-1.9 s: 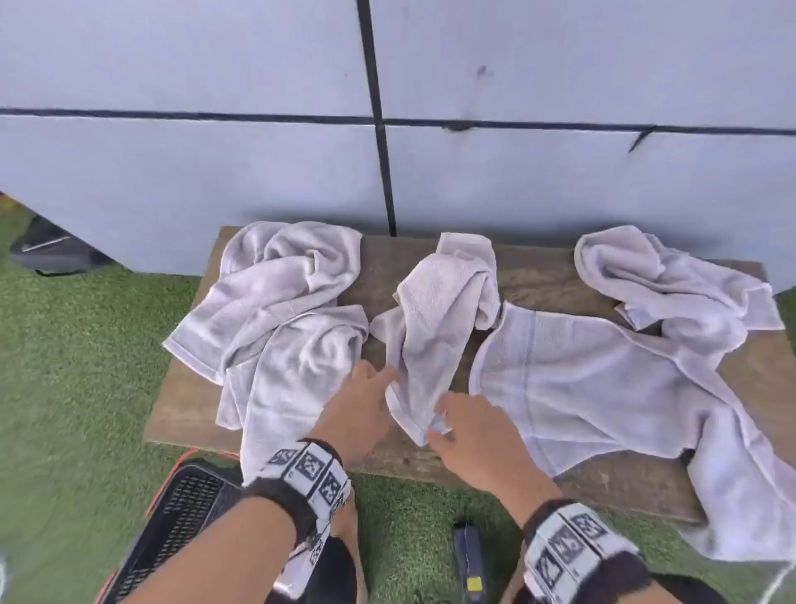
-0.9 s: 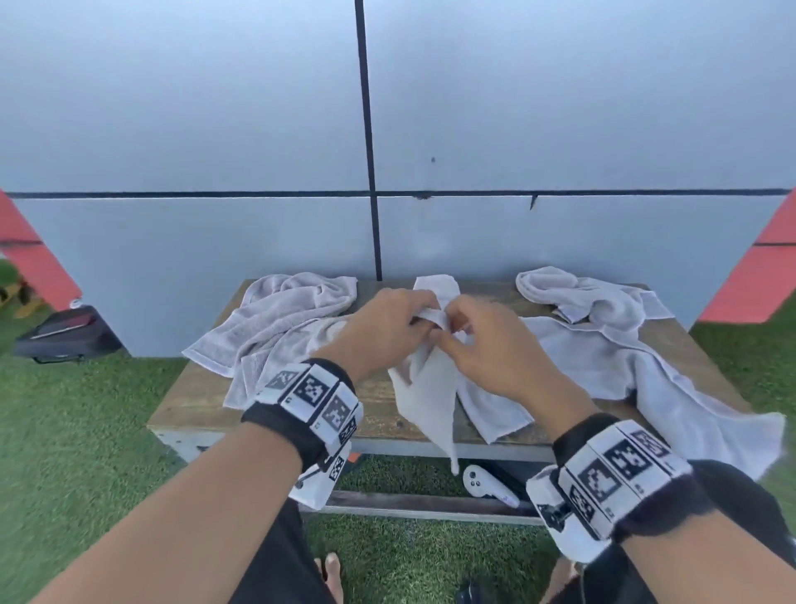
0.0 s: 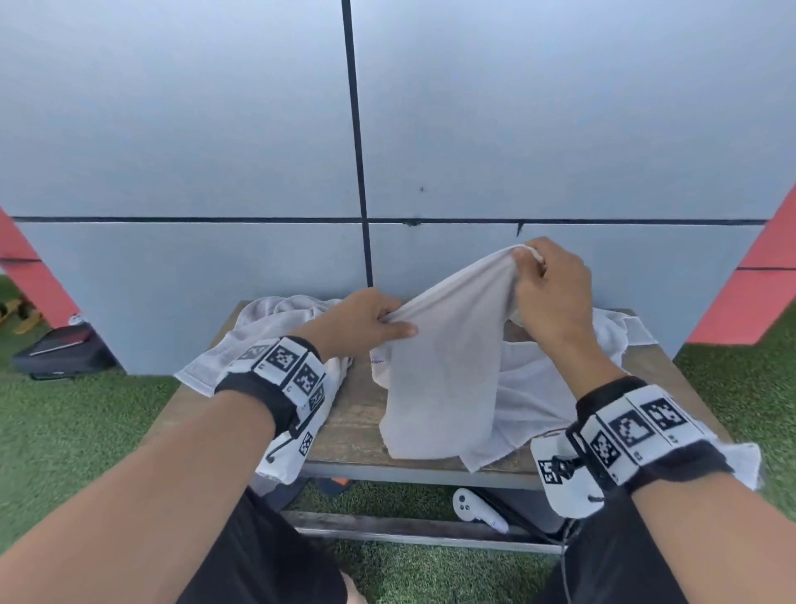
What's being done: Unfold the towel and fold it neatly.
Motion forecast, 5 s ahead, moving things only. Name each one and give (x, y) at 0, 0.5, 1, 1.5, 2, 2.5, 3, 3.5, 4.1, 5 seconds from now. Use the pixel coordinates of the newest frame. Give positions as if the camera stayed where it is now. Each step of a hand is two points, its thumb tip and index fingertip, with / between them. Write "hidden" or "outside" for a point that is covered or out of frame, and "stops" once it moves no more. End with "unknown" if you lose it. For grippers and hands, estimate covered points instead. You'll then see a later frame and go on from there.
light grey towel with checkered stripe: (448, 361) (423, 365) (416, 371) (425, 364) (424, 369) (441, 365) (450, 359) (465, 334) (475, 401) (475, 421)
left hand: (418, 328)/(385, 334) (433, 308)/(405, 315) (432, 311)/(410, 314) (422, 315)/(399, 314) (437, 291)/(422, 298) (410, 283)/(401, 300) (424, 287)/(414, 302) (430, 307)/(404, 317) (414, 347)/(400, 362) (462, 374)/(445, 372)
right hand: (525, 250)/(514, 262) (464, 282)/(464, 282) (449, 280)/(454, 287) (431, 292)/(458, 306) (426, 300)/(436, 300) (455, 301)/(460, 266) (437, 284)/(445, 280) (508, 228)/(510, 237) (563, 342)/(576, 352) (490, 377)/(502, 388)

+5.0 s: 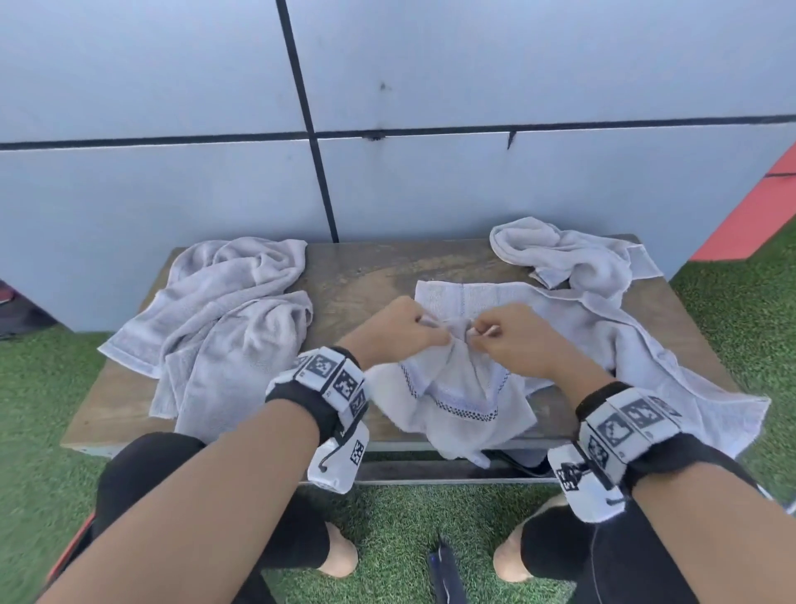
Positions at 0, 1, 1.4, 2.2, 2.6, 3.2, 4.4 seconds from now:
light grey towel with checkered stripe: (455, 389) (400, 135) (403, 150) (411, 192) (413, 218) (427, 349) (411, 336)
left hand: (439, 339)/(417, 342) (304, 62)/(318, 66) (309, 93)/(307, 115) (311, 165)/(306, 191) (287, 173)/(290, 199) (290, 284)/(289, 305) (320, 253)/(321, 260)
right hand: (473, 339)/(487, 353) (494, 59)/(494, 59) (507, 79)/(508, 82) (520, 161)/(518, 168) (549, 184)/(546, 190) (591, 284)/(588, 304) (471, 242)/(472, 250)

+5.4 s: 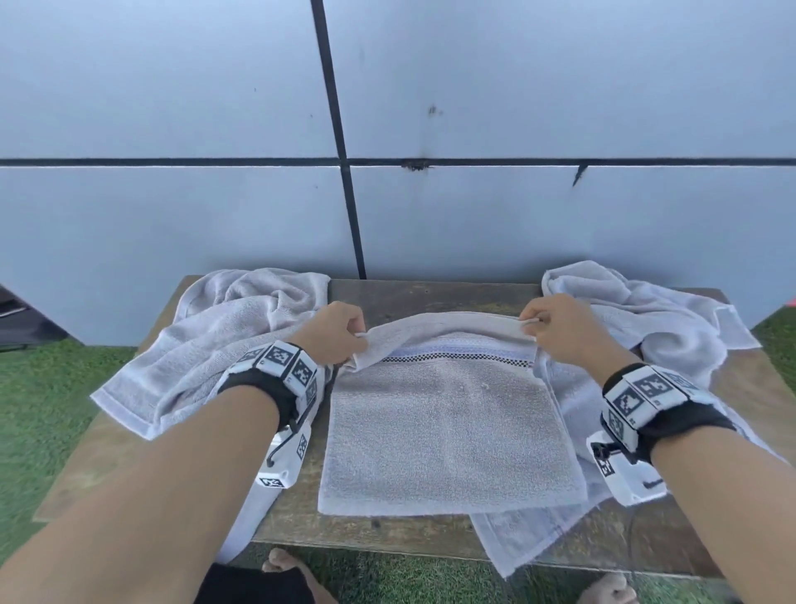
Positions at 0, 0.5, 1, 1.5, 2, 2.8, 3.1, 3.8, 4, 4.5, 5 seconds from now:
light grey towel with checkered stripe: (450, 417) (448, 448) (447, 457) (452, 460) (454, 453) (459, 384) (463, 263) (465, 473) (455, 447) (443, 413) (443, 416)
left hand: (358, 343)/(353, 342) (337, 367)/(312, 392) (295, 372)/(292, 366) (299, 369)/(297, 353) (290, 351)/(299, 352) (276, 248)/(289, 245) (233, 161)/(250, 161) (320, 442)/(314, 459) (325, 418)/(321, 426) (328, 382)/(334, 386) (338, 380)/(336, 382)
right hand: (529, 325)/(522, 331) (582, 355)/(574, 366) (615, 352)/(611, 363) (638, 350)/(625, 350) (646, 338)/(641, 334) (672, 242)/(646, 244) (759, 133)/(717, 132) (607, 439)/(599, 446) (582, 389)/(570, 394) (534, 347)/(524, 355) (520, 355)/(520, 358)

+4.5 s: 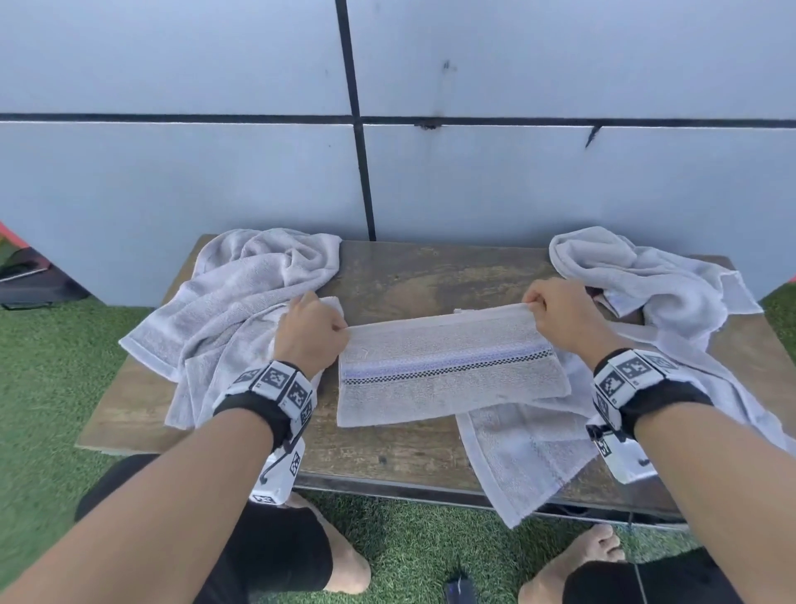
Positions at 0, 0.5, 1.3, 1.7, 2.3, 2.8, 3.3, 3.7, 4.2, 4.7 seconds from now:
light grey towel with checkered stripe: (448, 365) (448, 368) (451, 374) (448, 372) (462, 286) (466, 404) (467, 409) (466, 412) (462, 410) (462, 402)
left hand: (341, 333)/(346, 338) (349, 333)/(348, 334) (343, 352)/(340, 343) (343, 352)/(337, 344) (330, 279)/(337, 262) (358, 435)/(352, 420) (361, 415)/(337, 430) (349, 420)/(334, 430) (351, 443)/(338, 431) (459, 389)/(452, 350)
right hand: (538, 305)/(527, 313) (523, 314)/(523, 317) (537, 335)/(539, 331) (528, 323)/(531, 325) (603, 259)/(605, 257) (584, 416)/(597, 423) (592, 420)/(607, 436) (595, 418)/(616, 435) (587, 447)/(598, 448) (470, 390)/(472, 350)

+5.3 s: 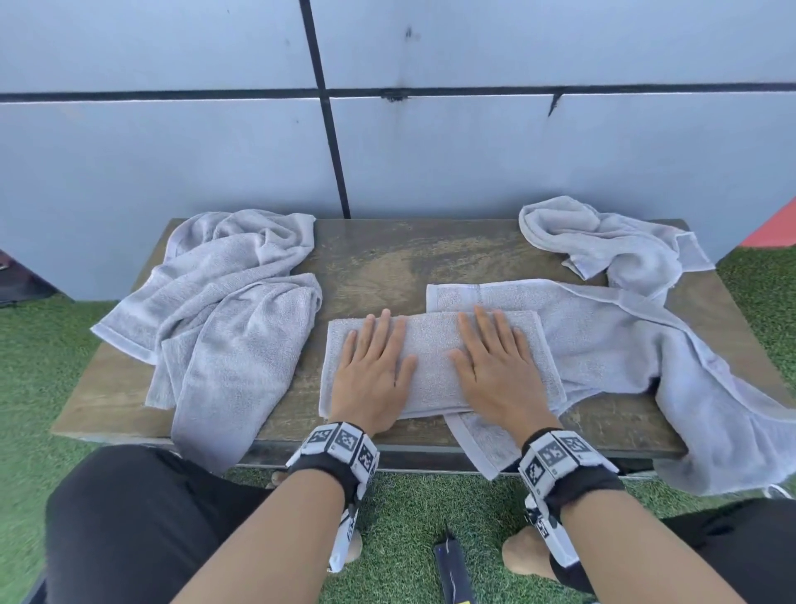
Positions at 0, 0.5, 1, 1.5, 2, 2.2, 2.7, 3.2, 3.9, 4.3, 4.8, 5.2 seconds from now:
light grey towel with checkered stripe: (435, 364) (440, 365) (438, 353) (390, 365) (393, 371) (393, 374) (379, 396) (386, 369) (392, 357) (389, 360) (381, 348) (367, 348)
left hand: (411, 355)/(400, 317) (377, 356)/(361, 320) (381, 362)/(351, 341) (362, 417)/(352, 386) (324, 446)/(350, 413) (347, 424)/(345, 421) (339, 379)/(322, 397) (349, 335)/(332, 364) (356, 314)/(341, 331) (390, 351)/(387, 322) (375, 334)/(376, 300) (370, 354)/(325, 332)
right hand: (458, 350)/(465, 313) (498, 344)/(533, 320) (507, 301)/(516, 295) (410, 343)/(403, 336) (442, 430)/(397, 382) (446, 453)/(394, 388) (420, 394)/(418, 402) (426, 343)/(445, 365) (424, 323)/(439, 350) (394, 346)/(394, 316) (398, 336)/(402, 310) (387, 333)/(404, 323)

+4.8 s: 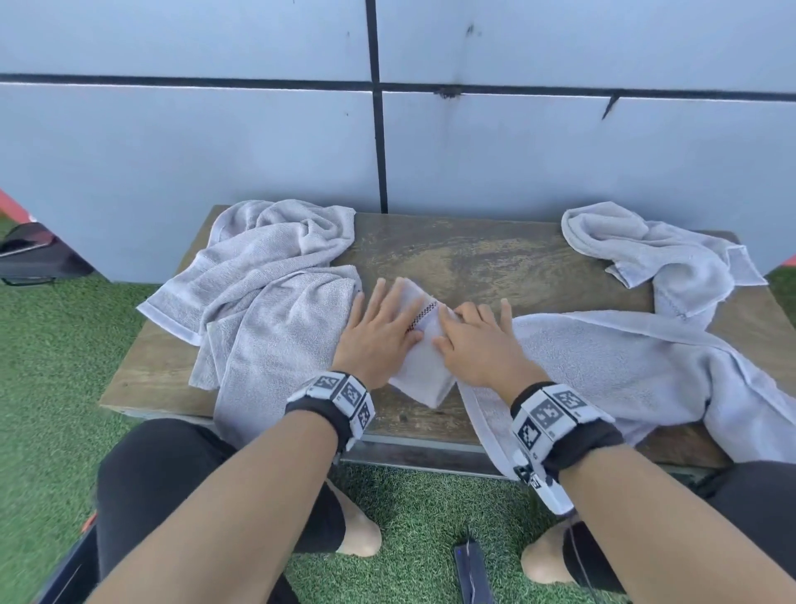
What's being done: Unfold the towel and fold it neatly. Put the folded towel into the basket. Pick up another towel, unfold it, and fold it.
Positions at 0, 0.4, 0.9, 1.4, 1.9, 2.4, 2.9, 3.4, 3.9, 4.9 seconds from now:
light grey towel with checkered stripe: (420, 344) (407, 343) (404, 345) (380, 303) (135, 414) outside (117, 585) outside outside outside
left hand: (416, 329)/(417, 295) (411, 349)/(367, 324) (405, 352)/(346, 350) (377, 313)/(360, 314) (169, 356)/(162, 329) outside outside outside outside outside
right hand: (440, 333)/(442, 307) (428, 329)/(444, 320) (435, 329)/(446, 323) (424, 294)/(434, 284) (286, 317)/(279, 329) outside (123, 560)/(106, 527) outside/(123, 598) (133, 603)/(134, 581) (4, 468)/(3, 459)

